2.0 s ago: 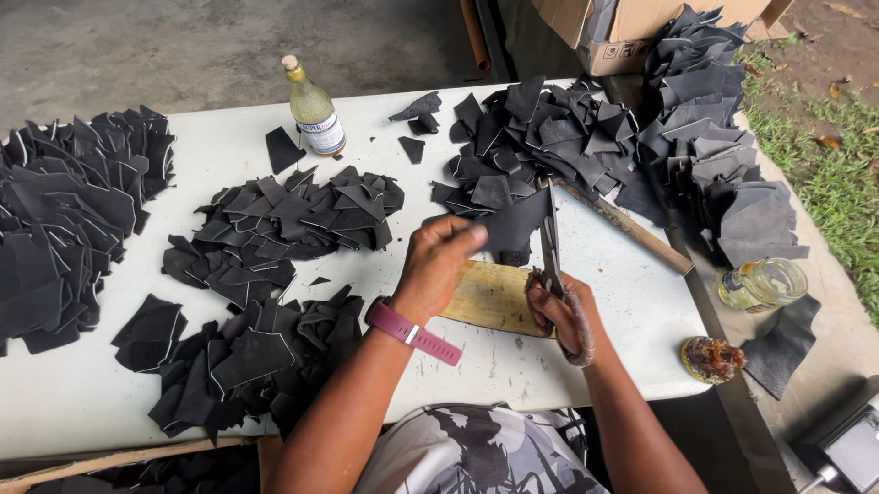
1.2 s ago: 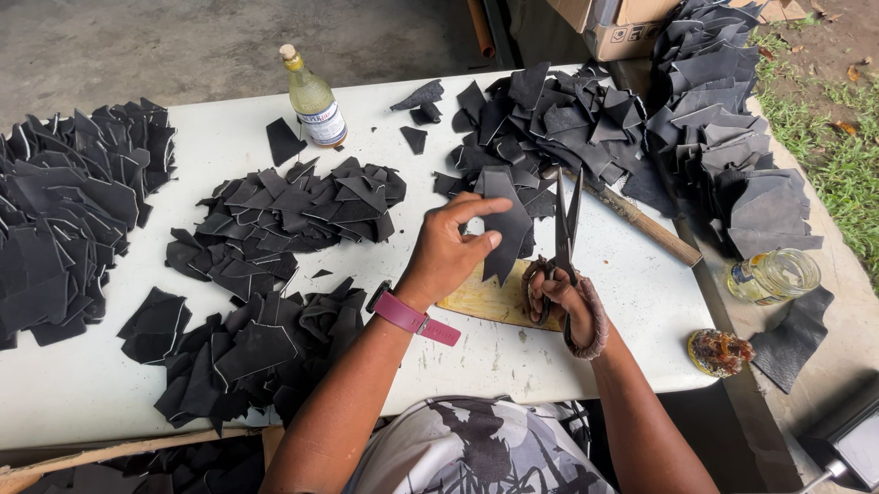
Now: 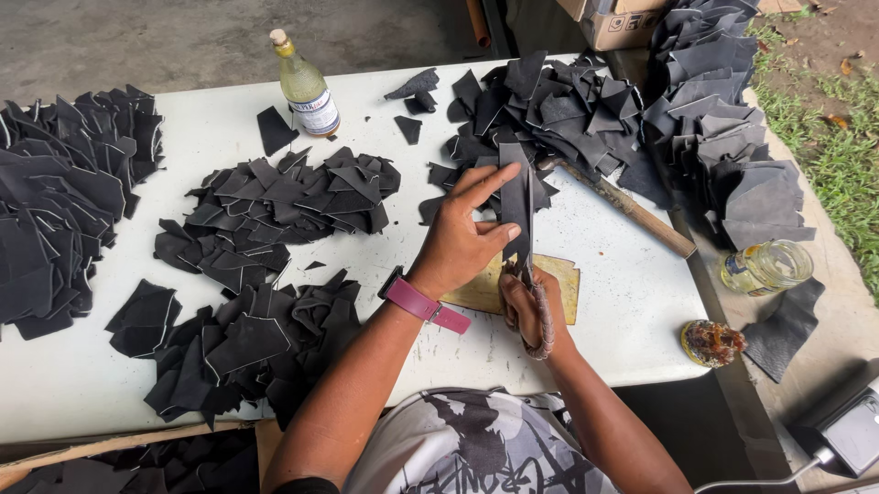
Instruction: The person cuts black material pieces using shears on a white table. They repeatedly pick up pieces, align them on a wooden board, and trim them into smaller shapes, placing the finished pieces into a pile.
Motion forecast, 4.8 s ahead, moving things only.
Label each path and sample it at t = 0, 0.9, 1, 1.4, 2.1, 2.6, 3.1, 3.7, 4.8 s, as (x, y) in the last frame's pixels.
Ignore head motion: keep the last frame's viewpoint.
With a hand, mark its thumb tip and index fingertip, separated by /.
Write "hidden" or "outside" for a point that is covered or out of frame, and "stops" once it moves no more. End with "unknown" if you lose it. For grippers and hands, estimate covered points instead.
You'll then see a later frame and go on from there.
large shears with wrapped handles: (530, 272) (613, 239) (624, 232) (612, 230) (622, 229) stops
yellowish wooden board: (505, 287) (505, 287) (505, 287) (523, 277) (506, 275) (510, 289) stops
black leather piece with a notched end: (514, 203) (490, 285) (483, 282) (481, 260) (337, 288) (356, 284) (375, 281) stops
squarish black leather scrap: hidden (516, 222) (516, 222) (516, 222) (516, 222) (520, 222) (514, 221) (523, 235) (418, 181)
left hand: (515, 226)/(519, 162) (493, 281)/(506, 248) (482, 279)/(490, 248) (482, 273)/(484, 237) (332, 306)/(343, 264) (467, 260)/(463, 240) (502, 223)/(503, 199) (496, 251)/(489, 218) (462, 221)/(444, 207)
right hand: (503, 274)/(508, 292) (583, 249)/(603, 257) (604, 258)/(638, 256) (614, 250)/(634, 231) (650, 308)/(629, 301) (511, 241)/(524, 208) (507, 255)/(518, 199) (543, 204)/(532, 210) (484, 203)/(491, 161)

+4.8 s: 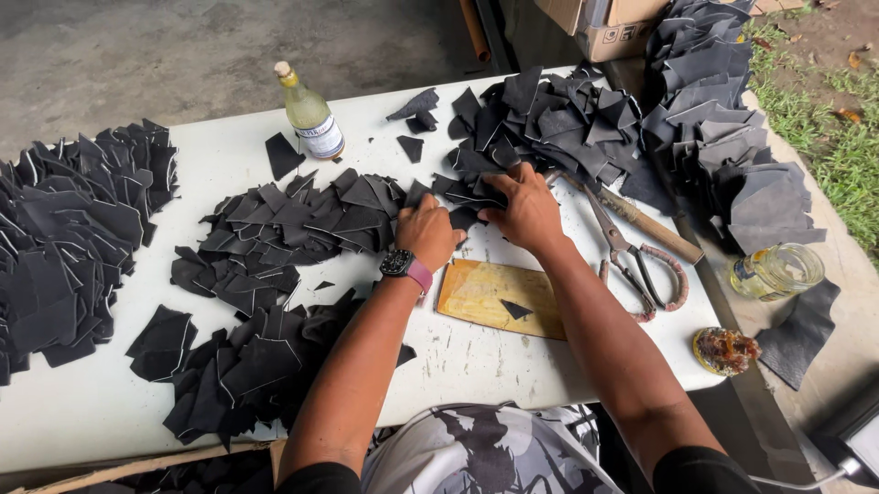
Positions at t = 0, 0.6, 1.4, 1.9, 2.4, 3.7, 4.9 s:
yellowish wooden board: (505, 298) (505, 298) (514, 284) (511, 281) (510, 276) (507, 275) (499, 275)
squarish black leather scrap: (416, 196) (419, 216) stops
wavy-edged black leather piece: (461, 217) (473, 244) (504, 285) (502, 283) (500, 279) stops
left hand: (462, 232)/(444, 220) (453, 248)/(451, 246) (486, 286)/(477, 294) (487, 283)/(478, 291) (486, 280)/(478, 287) (486, 277)/(479, 285) (490, 271)/(479, 243)
right hand: (482, 214)/(486, 172) (512, 196)/(513, 190) (529, 273)/(534, 257) (527, 270)/(532, 253) (526, 265)/(531, 248) (528, 259)/(530, 233) (505, 269)/(521, 227)

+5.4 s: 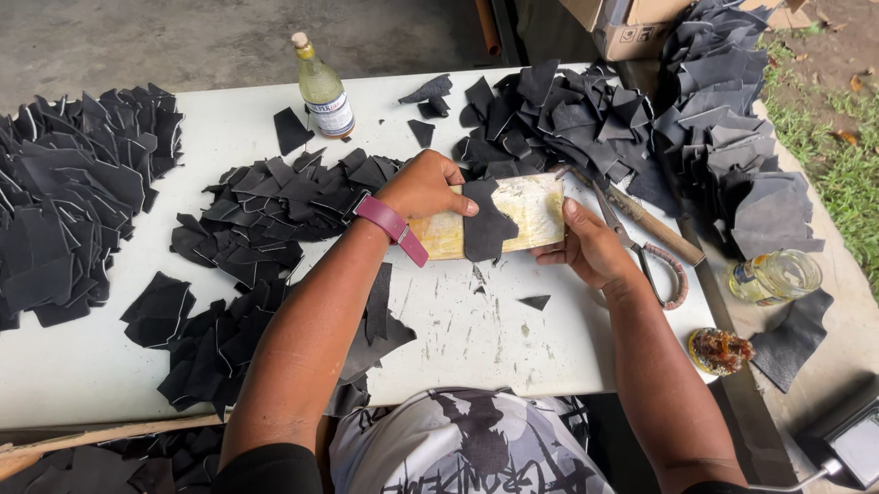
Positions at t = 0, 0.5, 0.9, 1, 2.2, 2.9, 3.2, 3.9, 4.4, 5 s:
large shears with wrapped handles: (619, 232) (619, 232) (619, 232) (619, 232) (622, 219) (641, 266) (587, 267) (532, 269) (540, 263) (579, 251)
yellowish wooden board: (489, 217) (480, 214) (486, 213) (488, 212) (487, 247) (488, 256) stops
wavy-edged black leather piece: (485, 221) (478, 214) (481, 214) (483, 213) (483, 250) (498, 257) (514, 174) (517, 170) (524, 199) (497, 236)
left hand: (471, 214)/(457, 200) (464, 208)/(448, 185) (469, 210)/(455, 182) (469, 209)/(454, 181) (473, 244)/(462, 215) (492, 248)/(481, 225) (501, 196)/(495, 152) (516, 198)/(517, 149) (528, 224)/(529, 172) (498, 243)/(508, 214)
right hand: (574, 201)/(543, 207) (564, 208)/(529, 218) (565, 207)/(535, 208) (566, 208)/(536, 205) (618, 232)/(633, 215) (640, 299)/(649, 277) (566, 279)/(571, 304) (506, 283)/(512, 304) (514, 275)/(517, 296) (556, 262)/(562, 273)

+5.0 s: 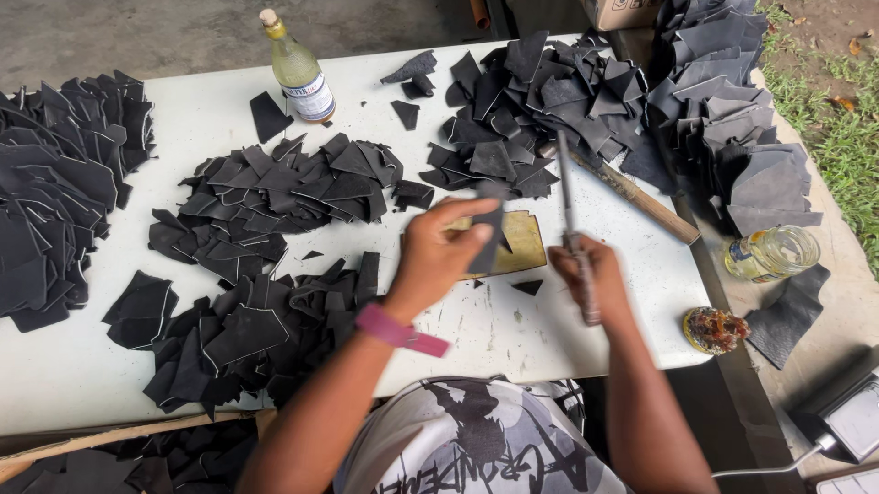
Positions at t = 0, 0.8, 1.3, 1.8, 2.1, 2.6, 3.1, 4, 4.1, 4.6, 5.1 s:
large shears with wrapped handles: (573, 243) (652, 247) stops
yellowish wooden board: (477, 246) (476, 246) (479, 254) (479, 254) (498, 272) (486, 268) (486, 268) (486, 269) (490, 265) (497, 234) (495, 214)
pointed black leather piece: hidden hidden hidden (503, 187) (540, 193) (536, 172) (482, 261) (486, 273) (486, 268) (470, 209) (488, 211)
left hand: (489, 236)/(498, 206) (464, 282)/(462, 235) (428, 207)/(438, 194) (449, 239)/(438, 216) (483, 285)/(471, 233) (508, 196)/(495, 185) (478, 252)/(473, 241) (478, 246)/(476, 237) (474, 246)/(471, 235) (469, 224)/(454, 232) (479, 223)/(463, 225)
right hand: (550, 254)/(556, 264) (526, 310)/(508, 261) (498, 221)/(495, 211) (500, 184)/(498, 171) (578, 170)/(563, 175) (536, 198)/(563, 145) (555, 195)/(558, 173) (510, 267)/(510, 230) (523, 277)/(522, 231) (528, 230)/(518, 212) (529, 208)/(529, 196)

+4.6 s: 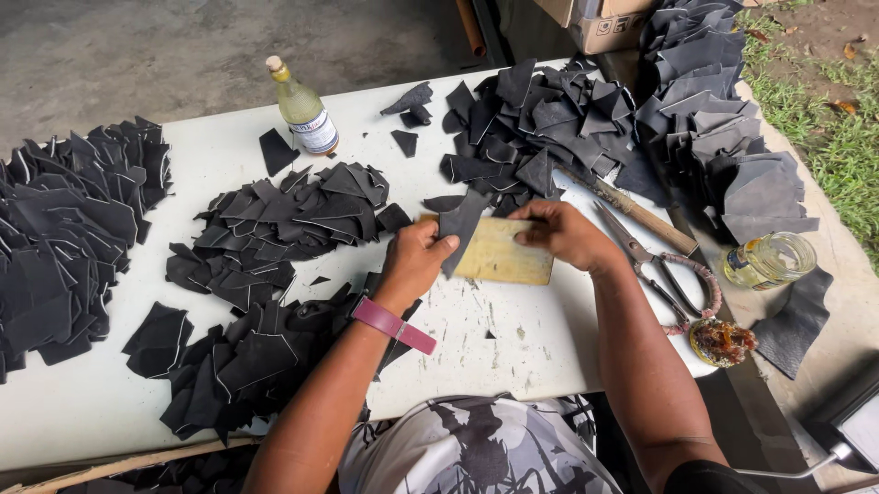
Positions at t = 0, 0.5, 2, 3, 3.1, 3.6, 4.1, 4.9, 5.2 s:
large shears with wrapped handles: (639, 254) (639, 254) (639, 254) (639, 254) (639, 254) (629, 245) (647, 255) (575, 271) (586, 270)
yellowish wooden board: (488, 248) (483, 230) (479, 262) (483, 261) (481, 262) (481, 272) stops
pointed black leather piece: (460, 226) (477, 227) (475, 251) (481, 239) (479, 239) (471, 246) (475, 214) (541, 211) (550, 217)
left hand: (460, 241)/(446, 249) (470, 239)/(454, 242) (450, 242)/(450, 234) (457, 248)/(455, 232) (460, 249)/(454, 231) (457, 259)/(447, 239) (461, 218)/(456, 200) (537, 209)/(521, 184) (552, 215)/(535, 189)
right hand: (518, 243)/(508, 226) (517, 222)/(516, 210) (505, 222)/(505, 218) (515, 212)/(520, 210) (511, 214)/(515, 211) (644, 294)/(668, 254) (634, 307)/(641, 280) (570, 303)/(577, 299) (573, 304)/(580, 309)

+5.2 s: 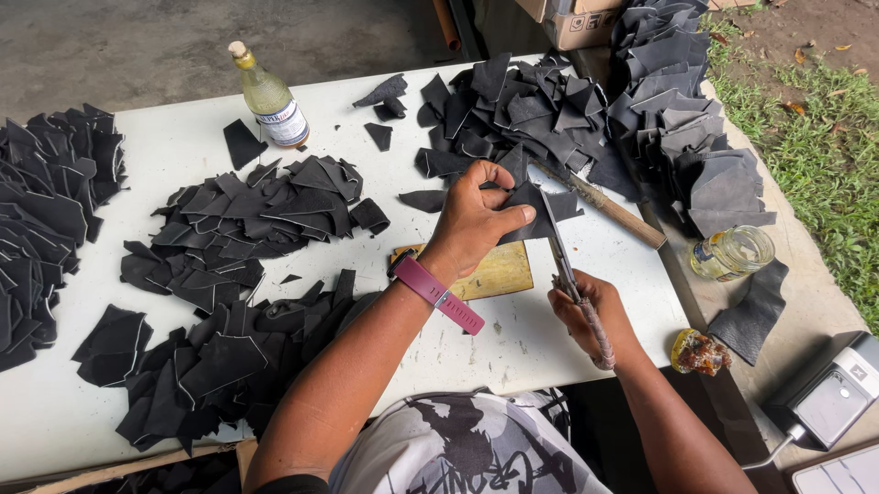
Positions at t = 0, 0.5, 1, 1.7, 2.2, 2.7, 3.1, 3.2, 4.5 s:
large shears with wrapped handles: (564, 268) (614, 257) stops
yellowish wooden board: (464, 272) (464, 272) (464, 272) (464, 272) (464, 272) (454, 271) (454, 267) (469, 279) (478, 284)
pointed black leather piece: (527, 214) (446, 215) hidden hidden hidden hidden hidden hidden hidden
triangular black leather piece: hidden (543, 241) (538, 243) (522, 227) (445, 245) (448, 266) (453, 261) (418, 268) hidden
left hand: (529, 212)/(513, 185) (442, 204)/(436, 185) (391, 209)/(379, 190) (488, 218)/(504, 214) (429, 236)/(430, 212) (444, 241)/(449, 226) (454, 233)/(458, 220) (420, 244)/(430, 231) (467, 202)/(451, 173)
right hand: (550, 301)/(557, 306) (603, 282)/(639, 276) (533, 254)/(535, 225) (532, 239)/(529, 194) (478, 268)/(466, 239) (484, 259)/(490, 236) (490, 254)/(493, 233) (499, 257)/(502, 241) (498, 222)/(491, 209)

